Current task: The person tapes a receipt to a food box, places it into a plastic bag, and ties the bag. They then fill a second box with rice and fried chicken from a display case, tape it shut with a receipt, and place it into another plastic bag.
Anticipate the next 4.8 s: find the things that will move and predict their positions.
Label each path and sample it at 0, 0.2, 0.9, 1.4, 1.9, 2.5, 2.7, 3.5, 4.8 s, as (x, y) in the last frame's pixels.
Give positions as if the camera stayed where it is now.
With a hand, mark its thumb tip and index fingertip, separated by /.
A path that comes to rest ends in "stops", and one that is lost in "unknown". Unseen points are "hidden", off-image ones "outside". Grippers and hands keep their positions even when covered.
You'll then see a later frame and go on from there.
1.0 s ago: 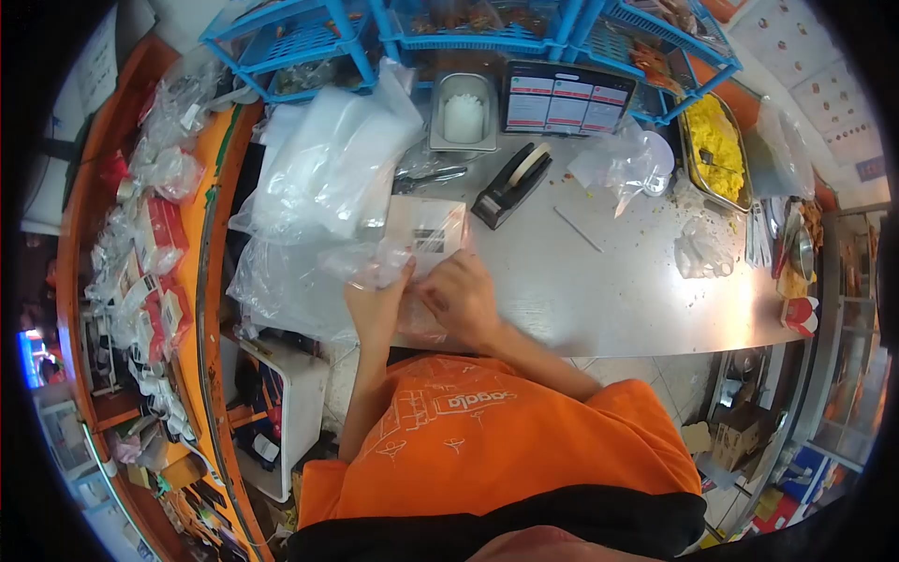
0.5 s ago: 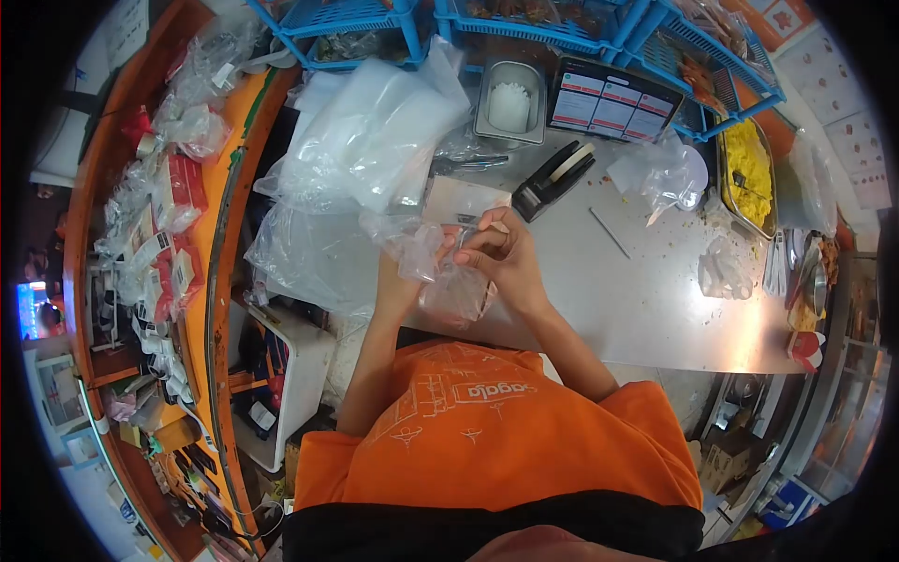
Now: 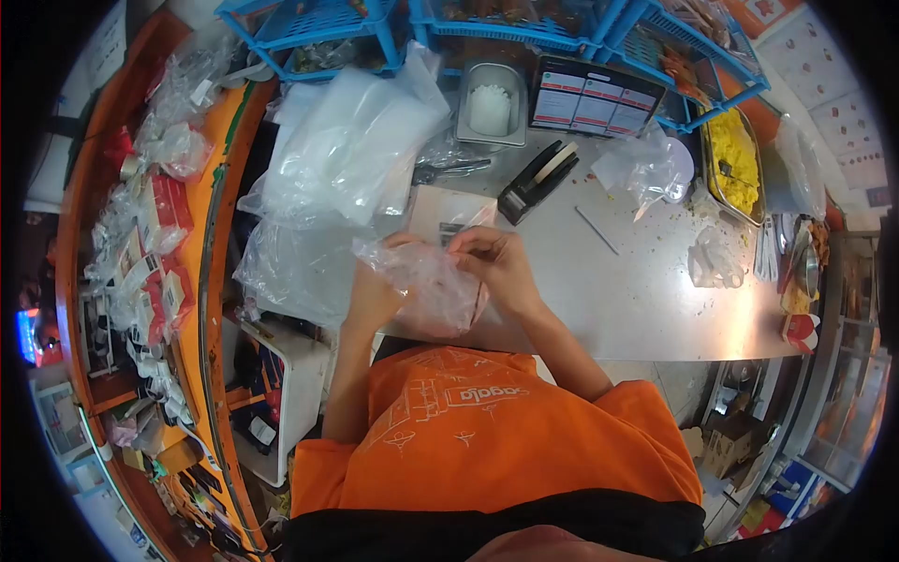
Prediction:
large red and cream food box in a clear plastic bag: (447, 250) (451, 251) (444, 259) (444, 259) (451, 253) (298, 302) (215, 319) (116, 355) hidden
left hand: (430, 256)/(424, 245) (435, 248)/(424, 248) (421, 269)/(403, 257) (425, 268)/(407, 260) (433, 273)/(415, 255) (301, 344)/(295, 335) (248, 377)/(243, 373) (120, 402)/(118, 391) unknown
right hand: (448, 258)/(452, 241) (452, 276)/(449, 264) (625, 119)/(615, 88) (606, 133)/(594, 102) (607, 150)/(599, 120) (356, 366)/(369, 275) (262, 412)/(253, 301) (103, 305)/(96, 267) unknown

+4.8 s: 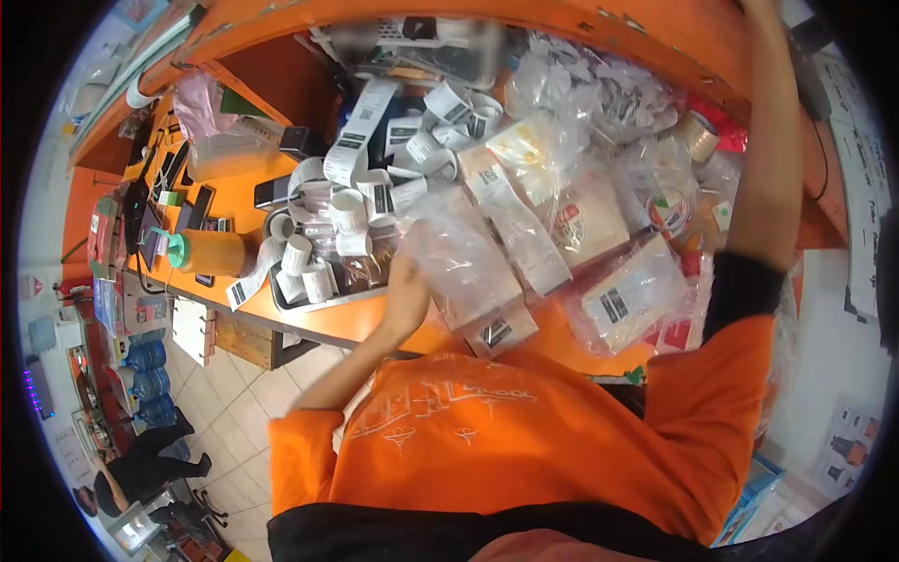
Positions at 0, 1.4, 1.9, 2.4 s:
large red and cream food box in a clear plastic bag: hidden (488, 273) outside hidden
small tan labelled food box in a clear plastic bag: (494, 326) (494, 326) (494, 326) (485, 309)

